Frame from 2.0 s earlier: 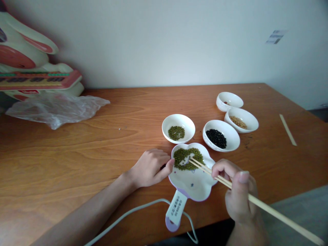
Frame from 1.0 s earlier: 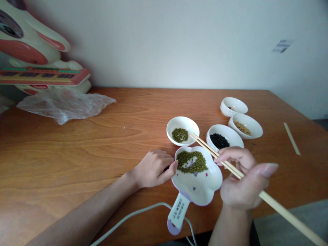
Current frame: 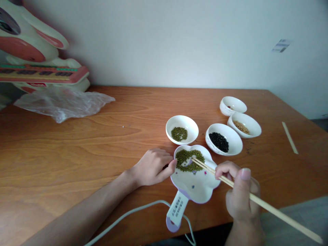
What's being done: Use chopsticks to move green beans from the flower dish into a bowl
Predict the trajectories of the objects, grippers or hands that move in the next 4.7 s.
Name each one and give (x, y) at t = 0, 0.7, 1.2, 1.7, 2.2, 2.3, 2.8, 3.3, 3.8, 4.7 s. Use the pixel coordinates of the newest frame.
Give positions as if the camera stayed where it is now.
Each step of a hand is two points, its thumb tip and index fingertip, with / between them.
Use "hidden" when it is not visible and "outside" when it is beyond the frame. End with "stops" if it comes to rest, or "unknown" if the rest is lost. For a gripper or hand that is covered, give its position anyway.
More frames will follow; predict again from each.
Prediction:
pair of wooden chopsticks: (251, 197) (250, 197) (252, 199) (251, 176) (253, 200) (252, 202) (244, 198) (255, 202) (248, 177) (251, 205)
right hand: (246, 172)/(218, 181) (254, 180)/(217, 181) (258, 181)/(220, 184) (272, 156)/(219, 156) (266, 185)/(222, 184) (259, 183)/(220, 185) (238, 172)/(214, 182) (257, 179)/(221, 185) (259, 152)/(214, 157) (244, 179)/(216, 189)

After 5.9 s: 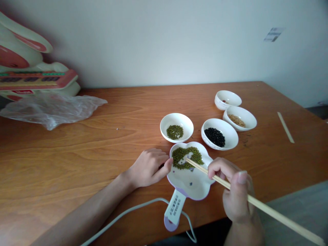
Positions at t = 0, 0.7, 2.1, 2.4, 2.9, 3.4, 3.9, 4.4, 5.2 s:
pair of wooden chopsticks: (247, 197) (248, 196) (240, 190) (248, 196) (244, 191) (242, 190) (240, 191) (240, 191) (255, 199)
right hand: (241, 174)/(213, 184) (238, 170)/(214, 183) (233, 166)/(211, 177) (242, 173)/(214, 179) (238, 167)/(214, 178) (237, 167)/(212, 177) (236, 169)/(211, 177) (234, 168)/(212, 178) (259, 179)/(221, 183)

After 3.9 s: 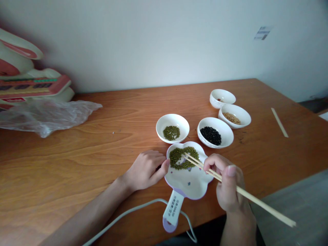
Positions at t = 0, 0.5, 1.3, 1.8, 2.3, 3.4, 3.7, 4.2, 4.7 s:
pair of wooden chopsticks: (235, 188) (235, 188) (248, 194) (247, 174) (244, 195) (238, 197) (239, 197) (237, 197) (235, 195)
right hand: (230, 166)/(207, 176) (228, 165)/(208, 176) (252, 175)/(217, 181) (256, 149)/(209, 157) (234, 170)/(207, 184) (228, 171)/(206, 184) (229, 173)/(207, 185) (226, 172)/(206, 185) (223, 168)/(205, 182)

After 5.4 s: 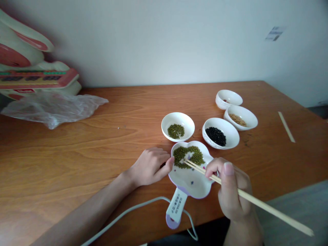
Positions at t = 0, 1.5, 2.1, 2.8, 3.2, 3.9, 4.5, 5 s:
pair of wooden chopsticks: (241, 193) (241, 191) (242, 192) (240, 190) (240, 190) (252, 175) (252, 194) (245, 191)
right hand: (224, 166)/(208, 180) (230, 164)/(210, 177) (234, 167)/(211, 179) (229, 164)/(210, 176) (230, 164)/(210, 176) (275, 158)/(216, 159) (253, 173)/(217, 180) (236, 166)/(213, 179)

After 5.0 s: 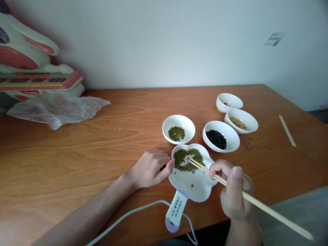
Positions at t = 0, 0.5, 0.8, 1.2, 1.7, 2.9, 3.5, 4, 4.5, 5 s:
pair of wooden chopsticks: (245, 195) (251, 196) (249, 171) (247, 198) (245, 197) (234, 197) (246, 158) (253, 162) (249, 164) (248, 170)
right hand: (236, 170)/(213, 182) (261, 180)/(218, 183) (256, 146)/(212, 155) (265, 187)/(218, 183) (252, 181)/(224, 181) (233, 178)/(214, 181) (221, 140)/(215, 160) (242, 140)/(221, 163) (259, 146)/(232, 168) (246, 155)/(221, 168)

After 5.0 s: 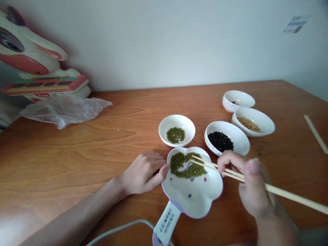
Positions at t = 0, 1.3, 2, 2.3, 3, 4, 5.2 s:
pair of wooden chopsticks: (259, 184) (246, 191) (248, 191) (246, 191) (244, 190) (249, 190) (248, 191)
right hand: (255, 164)/(224, 178) (243, 168)/(214, 186) (245, 170)/(217, 186) (241, 170)/(217, 186) (234, 166)/(215, 184) (267, 175)/(223, 187) (246, 170)/(218, 185)

